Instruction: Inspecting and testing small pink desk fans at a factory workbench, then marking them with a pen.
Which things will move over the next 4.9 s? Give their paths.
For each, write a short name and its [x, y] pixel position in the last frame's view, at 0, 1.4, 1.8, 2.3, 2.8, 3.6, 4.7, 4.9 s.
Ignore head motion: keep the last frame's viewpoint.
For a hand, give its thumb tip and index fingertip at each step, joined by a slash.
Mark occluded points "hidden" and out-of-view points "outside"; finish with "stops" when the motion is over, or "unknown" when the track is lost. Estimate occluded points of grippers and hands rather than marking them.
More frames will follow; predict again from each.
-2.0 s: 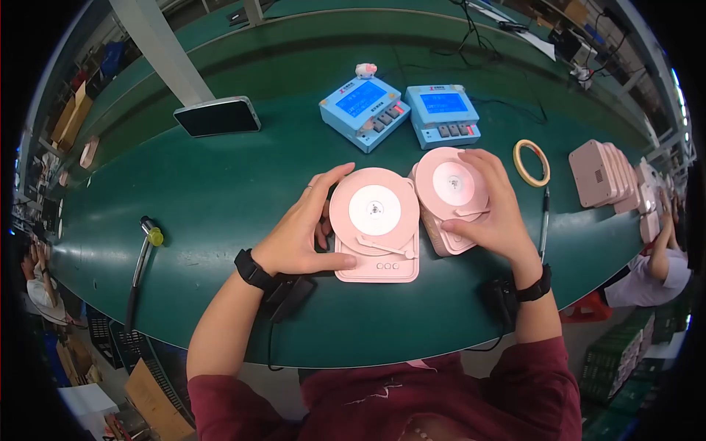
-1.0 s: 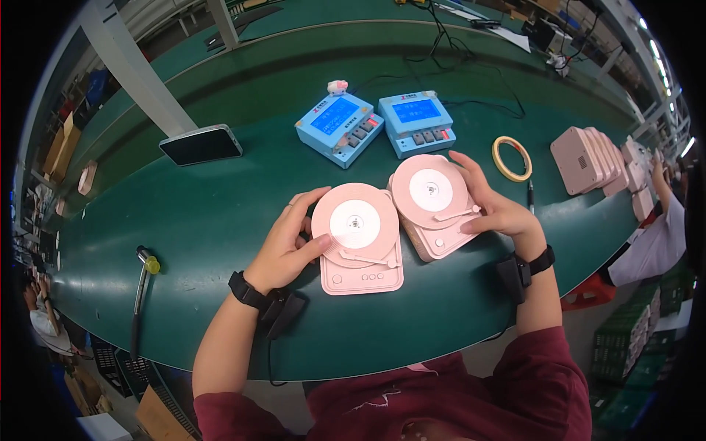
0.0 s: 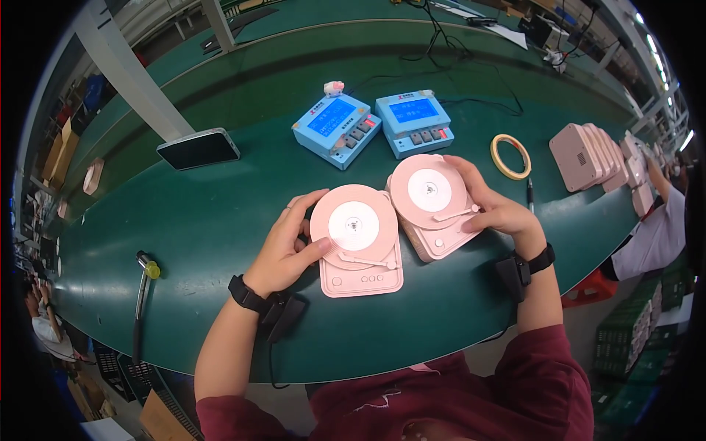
pink turntable-shaped fan: [357, 240] [356, 264] [356, 264] [357, 264] [357, 264] hidden hidden [355, 265]
right hand: [471, 236]/[442, 158] [465, 238]/[440, 160] [461, 237]/[439, 160] [467, 234]/[438, 163] [473, 236]/[441, 159] [468, 235]/[442, 159] [478, 222]/[438, 160] [476, 221]/[439, 160]

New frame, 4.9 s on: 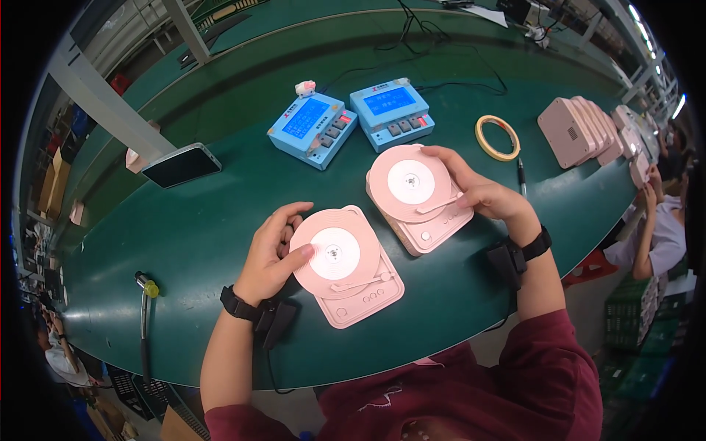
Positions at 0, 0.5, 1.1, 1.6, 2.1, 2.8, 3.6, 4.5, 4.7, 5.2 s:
pink turntable-shaped fan: [138, 157] [138, 157] [138, 157] [138, 157] [138, 157] [138, 157] [138, 157] [138, 157] [138, 157] [322, 55]
right hand: [464, 209]/[421, 148] [463, 216]/[421, 149] [451, 222]/[425, 147] [458, 219]/[425, 147] [461, 225]/[424, 148] [459, 224]/[427, 147] [470, 217]/[426, 147] [452, 224]/[427, 146] [447, 227]/[424, 151] [446, 233]/[421, 156]

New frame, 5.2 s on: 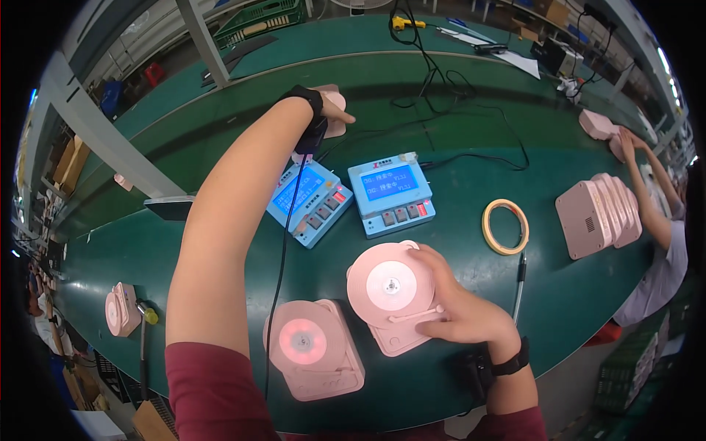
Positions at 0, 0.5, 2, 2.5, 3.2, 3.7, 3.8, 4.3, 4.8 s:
pink turntable-shaped fan: [330, 109] [293, 87] [239, 275] stops
left hand: [357, 123]/[325, 114] [287, 77]/[283, 81] [218, 279]/[207, 239] [214, 303]/[198, 246] [209, 301]/[193, 248] [213, 303]/[198, 248] [215, 302]/[199, 247] [224, 303]/[208, 249] [226, 289]/[210, 244]
right hand: [422, 332]/[414, 248] [421, 328]/[414, 246] [437, 314]/[420, 235] [446, 326]/[412, 244] [435, 319]/[413, 245] [435, 319]/[417, 241] [435, 321]/[417, 239] [433, 333]/[421, 241] [432, 326]/[424, 238]

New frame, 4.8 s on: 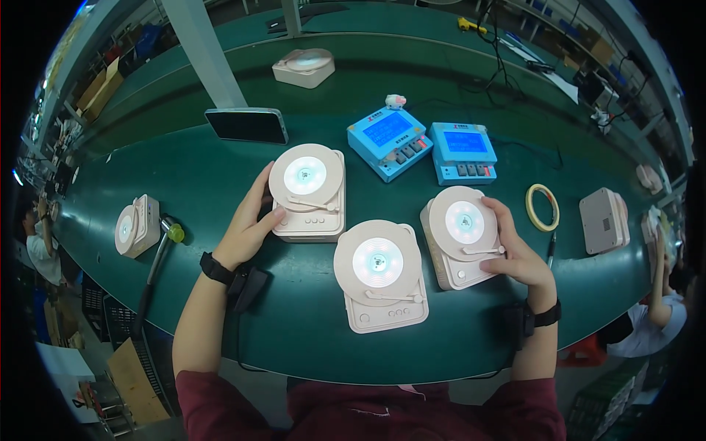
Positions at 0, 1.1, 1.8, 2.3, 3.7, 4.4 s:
pink turntable-shaped fan: [137, 226] [145, 218] [209, 210] stops
pink turntable-shaped fan: [303, 67] [303, 67] [303, 67] [303, 67] [277, 301] [262, 266]
left hand: [284, 210]/[273, 165] [154, 218]/[121, 214] [195, 223]/[199, 160] [371, 67]/[393, 38] [288, 335]/[273, 266] [219, 285]/[217, 276]
right hand: [485, 273]/[482, 197] [485, 261]/[481, 193] [481, 268]/[476, 198] [473, 272]/[476, 200] [475, 264]/[479, 192] [458, 263]/[483, 192]

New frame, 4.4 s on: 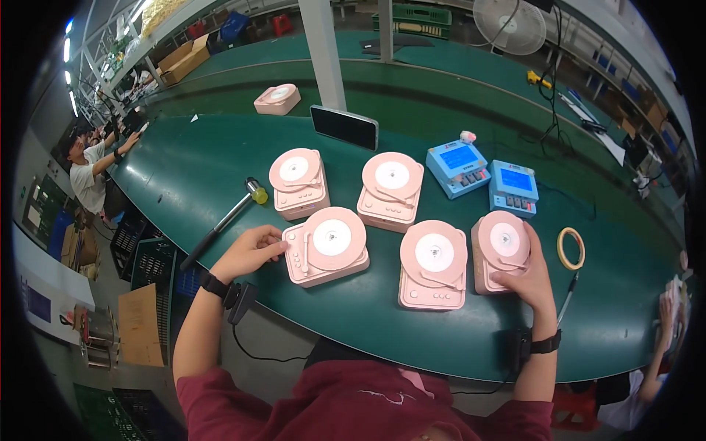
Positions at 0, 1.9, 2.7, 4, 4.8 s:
pink turntable-shaped fan: [325, 246] [323, 248] [361, 263] stops
pink turntable-shaped fan: [277, 99] [277, 99] [360, 100] [299, 202] [284, 249]
left hand: [287, 247]/[284, 241] [286, 238]/[289, 239] [360, 96]/[363, 74] [284, 240]/[294, 146] [276, 242]/[263, 206]

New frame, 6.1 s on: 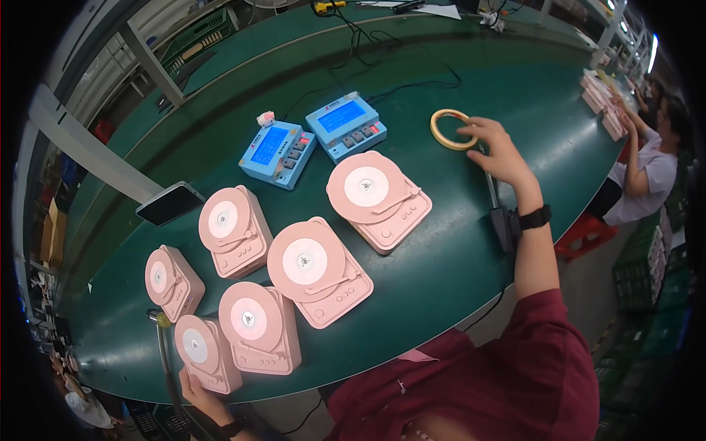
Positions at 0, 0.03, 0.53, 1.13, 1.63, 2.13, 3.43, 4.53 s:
roll of yellow masking tape: [453, 129] [452, 129] [455, 126] [446, 136] [373, 217] [405, 177] [426, 140] [494, 116]
left hand: [188, 374]/[190, 361] [188, 374]/[191, 362] [189, 376]/[190, 364] [178, 379]/[180, 368] [369, 283]/[387, 251] [379, 237]/[400, 211] [397, 168]/[399, 154] [417, 203]/[414, 173]
right hand: [470, 145]/[466, 125] [467, 143]/[464, 126] [483, 127]/[461, 105] [465, 165]/[449, 114] [436, 272]/[361, 186] [463, 219]/[390, 149] [416, 172]/[421, 169] [481, 114]/[493, 115]

